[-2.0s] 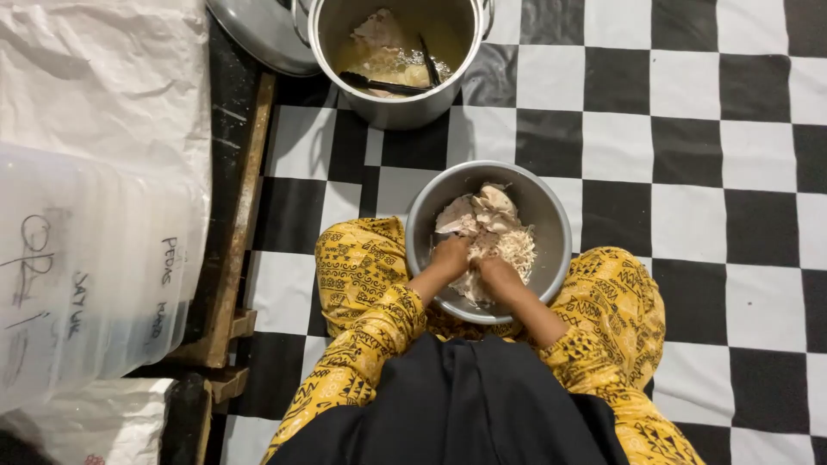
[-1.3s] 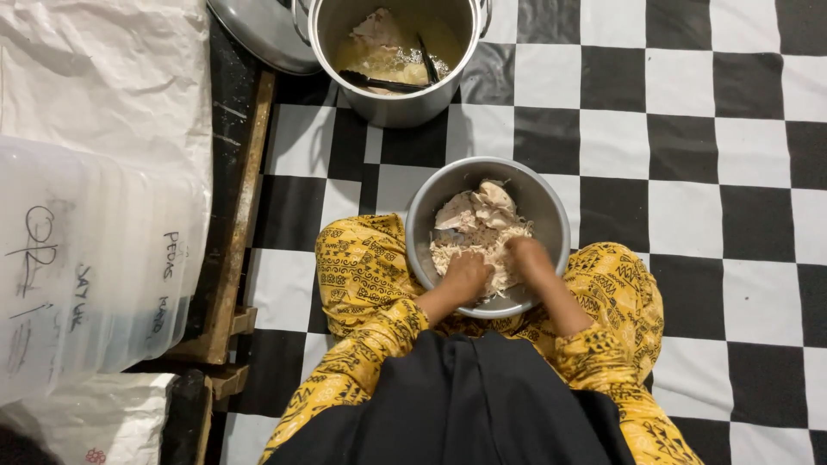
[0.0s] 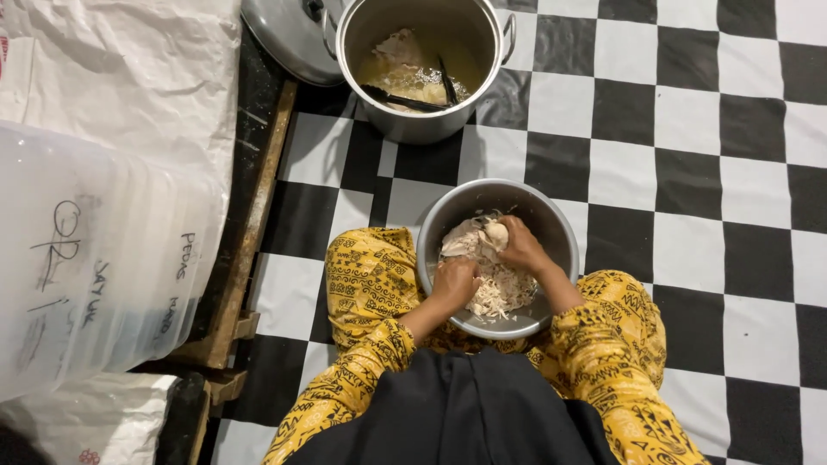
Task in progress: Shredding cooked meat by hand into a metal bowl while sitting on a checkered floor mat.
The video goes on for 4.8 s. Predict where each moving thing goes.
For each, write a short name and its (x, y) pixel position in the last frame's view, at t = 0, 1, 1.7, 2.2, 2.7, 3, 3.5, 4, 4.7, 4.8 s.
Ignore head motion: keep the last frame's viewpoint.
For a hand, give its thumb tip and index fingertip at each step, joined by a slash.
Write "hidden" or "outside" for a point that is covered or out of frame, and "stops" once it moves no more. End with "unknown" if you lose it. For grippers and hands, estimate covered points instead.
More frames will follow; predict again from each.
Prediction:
large pale chunk of cooked chicken: (495, 235) (515, 263) (503, 240) stops
small piece of cooked chicken: hidden hidden hidden (514, 244) (509, 252) (504, 251) (502, 254) (500, 256) (483, 248) (483, 247)
left hand: (477, 281)/(474, 278) (500, 277)/(489, 244) (479, 258)/(474, 235) (501, 254)/(497, 220) (507, 257)/(508, 248) (488, 249)/(489, 244) (499, 259)/(497, 245) (502, 260)/(496, 252) (475, 253)/(469, 245) (473, 254)/(470, 250)
right hand: (499, 254)/(496, 222) (523, 274)/(525, 249) (496, 252)/(496, 218) (529, 243)/(527, 230) (512, 254)/(513, 241) (512, 251)/(513, 242) (508, 252)/(505, 246) (505, 262)/(501, 251) (549, 225)/(554, 216) (558, 182)/(572, 175)

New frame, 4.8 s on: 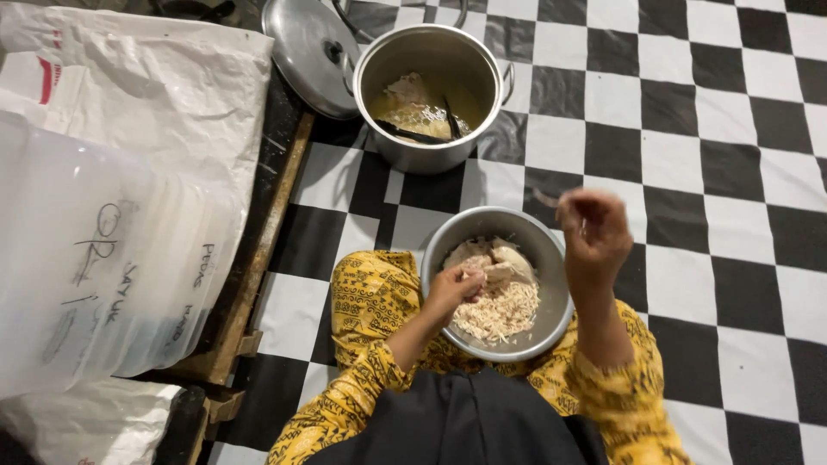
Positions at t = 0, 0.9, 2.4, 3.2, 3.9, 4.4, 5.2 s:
small piece of cooked chicken: (490, 271) (473, 270) (496, 290) (498, 280) (500, 279) (497, 280) (505, 280)
left hand: (480, 276)/(477, 274) (484, 274)/(482, 269) (496, 300)/(504, 261) (498, 289)/(497, 278) (496, 281)/(494, 278) (498, 290)/(498, 268) (501, 288)/(501, 270)
right hand: (560, 200)/(572, 195) (489, 276)/(485, 263) (499, 300)/(496, 287) (520, 288)/(514, 278) (519, 282)/(517, 274) (500, 294)/(504, 282) (502, 291)/(508, 277)

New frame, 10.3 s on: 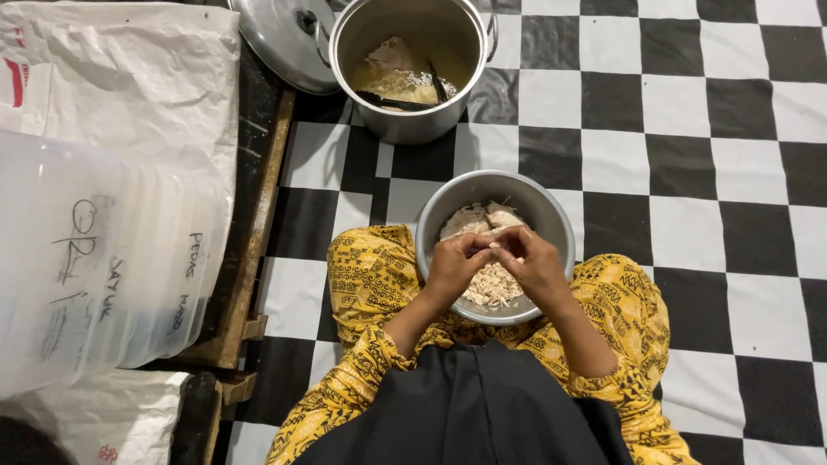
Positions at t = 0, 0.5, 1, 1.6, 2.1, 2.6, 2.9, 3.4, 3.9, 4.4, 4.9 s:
left hand: (497, 254)/(496, 241) (498, 249)/(494, 235) (497, 249)/(497, 240) (493, 254)/(493, 233) (492, 247)/(495, 237) (493, 255)/(485, 210) (499, 257)/(493, 227) (500, 251)/(495, 229) (495, 252)/(492, 222) (495, 254)/(485, 219) (496, 257)/(492, 254)
right hand: (495, 252)/(498, 241) (502, 251)/(501, 240) (503, 258)/(501, 244) (496, 260)/(495, 248) (507, 250)/(501, 241) (498, 256)/(502, 241) (513, 248)/(507, 239) (515, 249)/(507, 241) (515, 256)/(505, 248) (518, 251)/(508, 243) (526, 257)/(516, 251)

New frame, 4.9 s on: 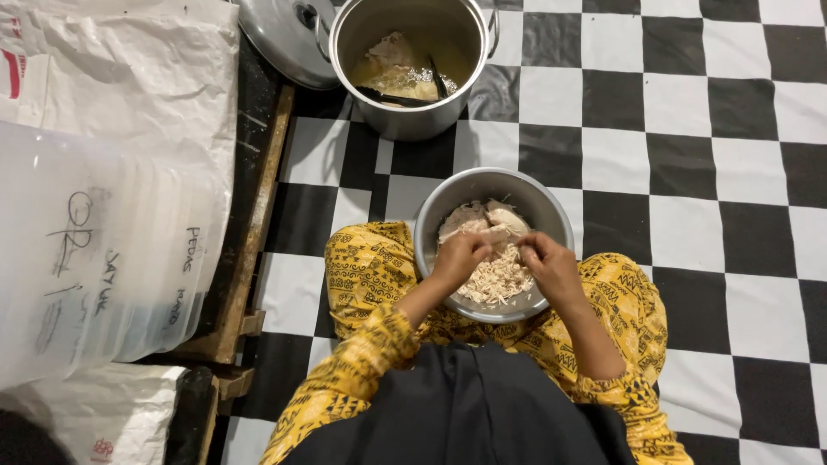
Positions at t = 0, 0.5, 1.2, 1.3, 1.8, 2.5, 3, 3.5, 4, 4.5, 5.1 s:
small piece of cooked chicken: hidden hidden hidden hidden hidden (526, 246) (490, 246) stops
left hand: (492, 255)/(489, 252) (487, 272)/(487, 270) (458, 263)/(463, 259) (460, 264)/(465, 260) (461, 284)/(466, 281) (490, 262)/(488, 254) (488, 256)/(490, 236) (496, 254)/(490, 235) (495, 250)/(485, 225) (492, 251)/(489, 222) (490, 250)/(493, 225)
right hand: (523, 255)/(513, 249) (523, 280)/(513, 275) (470, 266)/(471, 263) (475, 270)/(474, 265) (497, 241)/(497, 234) (518, 258)/(521, 241) (493, 259)/(492, 240) (499, 255)/(495, 238) (501, 256)/(500, 245) (499, 257)/(500, 245) (502, 251)/(506, 235)

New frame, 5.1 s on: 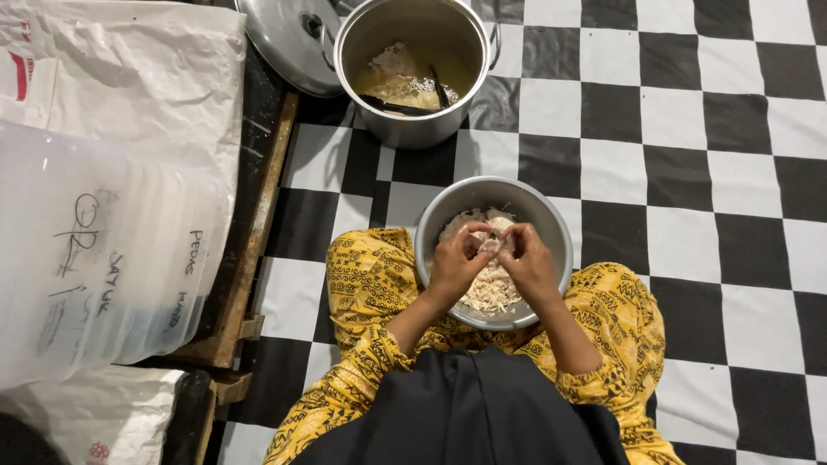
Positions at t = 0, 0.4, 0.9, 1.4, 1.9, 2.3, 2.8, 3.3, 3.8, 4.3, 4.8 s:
left hand: (489, 253)/(492, 228) (491, 252)/(487, 217) (492, 252)/(484, 215) (486, 247)/(480, 216) (493, 261)/(487, 224) (487, 254)/(486, 221) (484, 251)/(482, 222) (494, 260)/(489, 228) (491, 254)/(485, 224) (491, 263)/(486, 226) (492, 258)/(485, 218)

